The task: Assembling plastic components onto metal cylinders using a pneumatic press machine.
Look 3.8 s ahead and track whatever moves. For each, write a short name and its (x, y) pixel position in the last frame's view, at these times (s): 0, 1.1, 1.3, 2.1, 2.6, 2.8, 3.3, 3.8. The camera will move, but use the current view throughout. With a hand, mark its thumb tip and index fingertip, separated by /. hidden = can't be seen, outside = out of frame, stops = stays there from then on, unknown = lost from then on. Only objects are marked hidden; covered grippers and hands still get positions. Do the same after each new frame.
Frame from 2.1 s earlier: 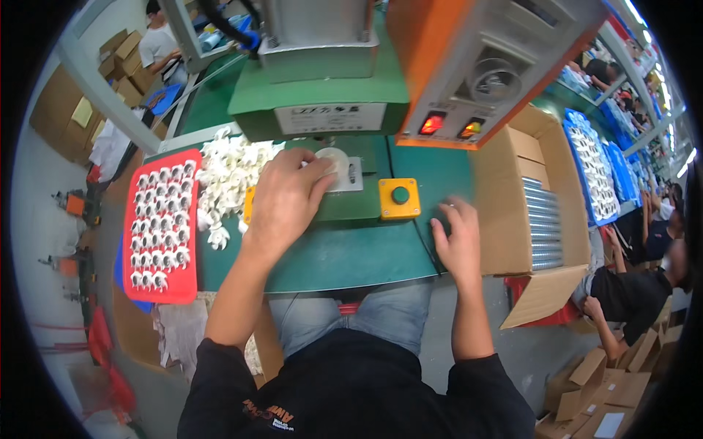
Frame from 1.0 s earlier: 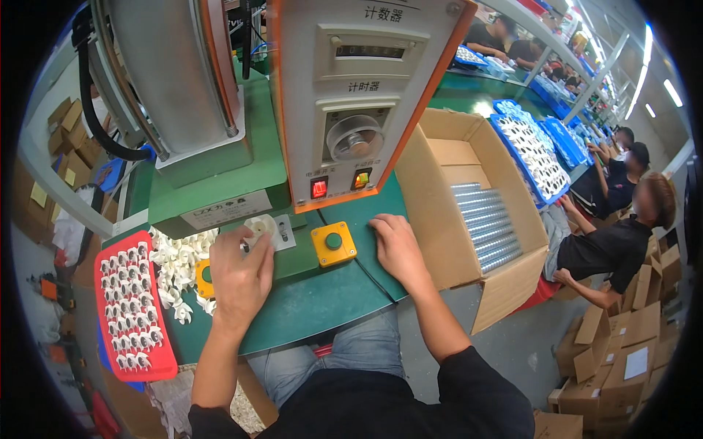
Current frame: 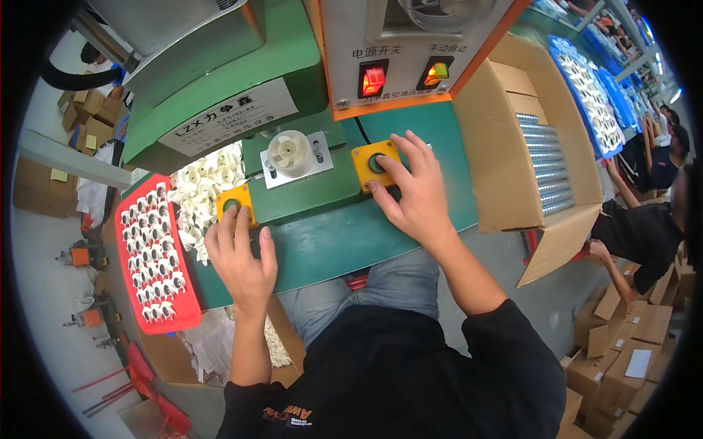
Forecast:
white plastic component: (288, 150) (284, 149) (274, 150) (177, 305) (174, 311) stops
small metal ring: hidden (419, 152) (407, 142) (402, 139) (293, 224) (310, 226) (278, 124) hidden
small metal ring: hidden (422, 156) (411, 148) (403, 143) (289, 230) (313, 221) (354, 233) (355, 228)
left hand: (261, 232)/(244, 211) (298, 143)/(262, 119) (301, 130)/(273, 116) (190, 308)/(168, 300) (295, 245)/(274, 221) (310, 237)/(296, 217) (296, 127)/(279, 123) (275, 137)/(261, 133)
right hand: (377, 186)/(384, 160) (417, 160)/(423, 152) (410, 153)/(416, 140) (408, 145)/(411, 134) (299, 234)/(303, 222) (321, 227)/(327, 214) (358, 234)/(363, 223) (351, 232)/(356, 221)

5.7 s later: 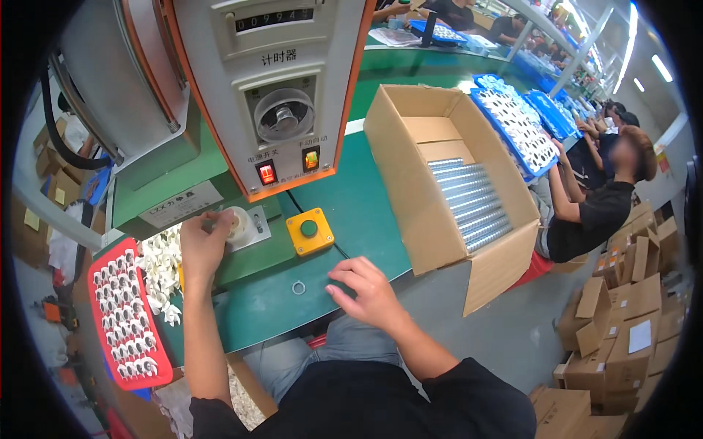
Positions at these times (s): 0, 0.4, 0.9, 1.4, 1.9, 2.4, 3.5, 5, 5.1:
white plastic component: (232, 222) (232, 223) (232, 223) (232, 223) (232, 223) (232, 223) (170, 259) (155, 364) (155, 364)
small metal ring: (298, 288) (298, 288) (298, 288) (298, 288) (292, 284) (297, 285) (227, 201) hidden hidden
left hand: (230, 211)/(224, 216) (208, 243)/(198, 236) (216, 290)/(200, 270) (225, 293)/(203, 270) (221, 294)/(206, 277) (226, 232)/(200, 211) (185, 265)/(165, 258) (160, 305)/(151, 299) (165, 300)/(156, 293)
right hand: (332, 286)/(334, 275) (316, 253)/(318, 230) (304, 253)/(310, 227) (305, 254)/(310, 228) (289, 303)/(287, 284) (301, 298)/(295, 286) (228, 216)/(237, 184) (326, 212)/(324, 199) (330, 217)/(329, 204)

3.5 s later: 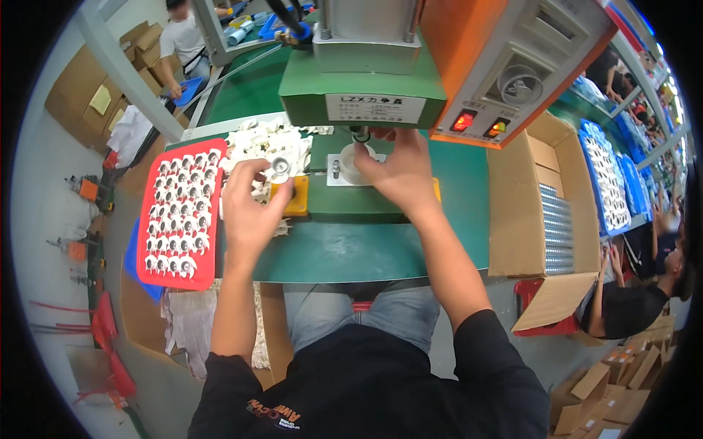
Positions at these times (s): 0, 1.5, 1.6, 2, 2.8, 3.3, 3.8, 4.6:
white plastic component: (279, 169) (197, 269) stops
white plastic component: hidden hidden (220, 212) (256, 195) (259, 161) (360, 156) (366, 159) (368, 156)
left hand: (285, 182)/(267, 168) (231, 214)/(222, 204) (238, 211)/(230, 200) (269, 196)/(263, 184) (263, 166)/(256, 155) (345, 169)/(343, 151) (352, 191)/(353, 164) (306, 232)/(298, 197)
right hand: (355, 152)/(375, 127) (441, 186)/(444, 174) (443, 192)/(446, 180) (425, 216)/(433, 187) (406, 227)/(426, 192) (403, 226)/(424, 190) (403, 225)/(425, 190) (401, 223)/(420, 193)

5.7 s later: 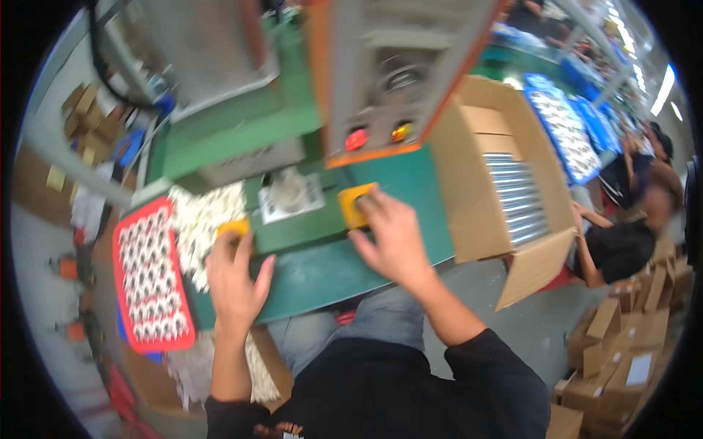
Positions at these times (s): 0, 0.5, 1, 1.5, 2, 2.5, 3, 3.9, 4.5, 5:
white plastic component: (289, 192) (289, 192) (277, 190) (277, 306) (260, 305) (221, 298) (215, 284) stops
left hand: (268, 261)/(247, 235) (256, 279)/(243, 255) (255, 284)/(243, 260) (279, 303)/(259, 270) (274, 308)/(253, 294) (230, 304)/(220, 296) (235, 320)/(226, 319) (289, 374)/(297, 374) (289, 368)/(286, 368) (230, 388)/(220, 397)
right hand: (357, 235)/(364, 202) (273, 212)/(294, 159) (260, 195)/(274, 162) (282, 322)/(273, 289) (298, 323)/(285, 286) (330, 306)/(322, 283) (349, 294)/(341, 277) (240, 374)/(222, 359) (215, 323)/(202, 303) (228, 309)/(220, 291)

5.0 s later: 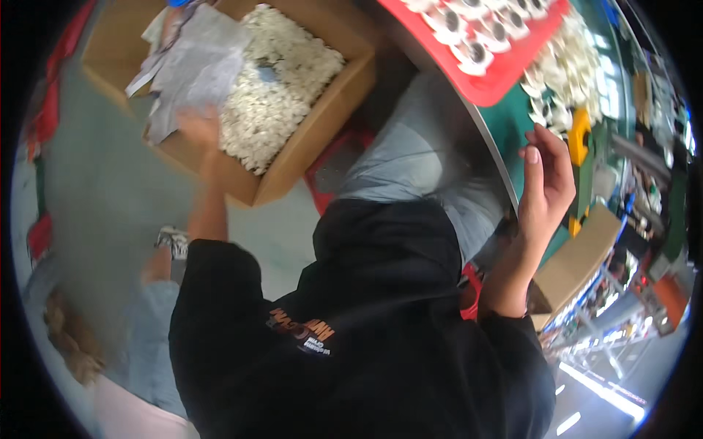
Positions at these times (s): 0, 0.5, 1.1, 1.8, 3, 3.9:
newspaper sheet: (200, 68) (196, 71) (181, 62) hidden outside outside
left hand: (210, 104)/(185, 104) (174, 98)/(150, 96) (144, 118)/(140, 120) unknown
right hand: (526, 148)/(537, 127) (525, 202)/(535, 182) (515, 192)/(530, 172) (510, 207)/(524, 194) (523, 233)/(532, 218) (505, 250)/(513, 226)

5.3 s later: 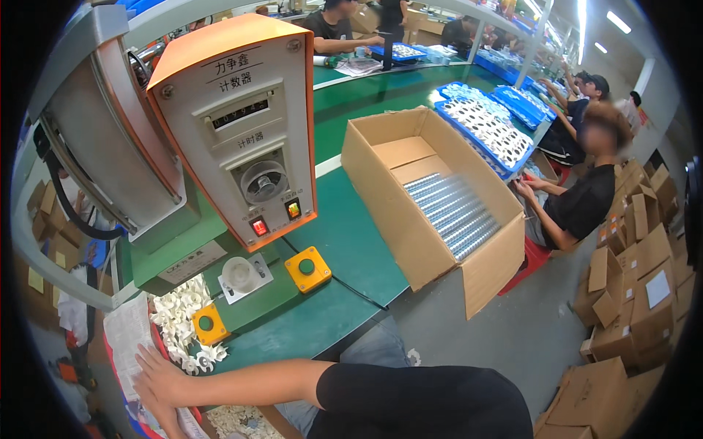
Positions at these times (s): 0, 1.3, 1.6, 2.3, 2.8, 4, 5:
newspaper sheet: (134, 349) (146, 337) (145, 376) (143, 378) (139, 375) (144, 368) (144, 368)
left hand: (157, 389)/(139, 378) (156, 380)/(143, 375) (158, 400)/(140, 396) (155, 398)/(141, 396) (169, 399)/(150, 391) (171, 323)/(158, 308) (288, 350)/(304, 327)
right hand: (155, 399)/(138, 376) (173, 375)/(159, 345) (171, 399)/(152, 366) (172, 396)/(162, 379) (157, 390)/(143, 379) (330, 219)/(327, 216) (413, 190)/(411, 178)

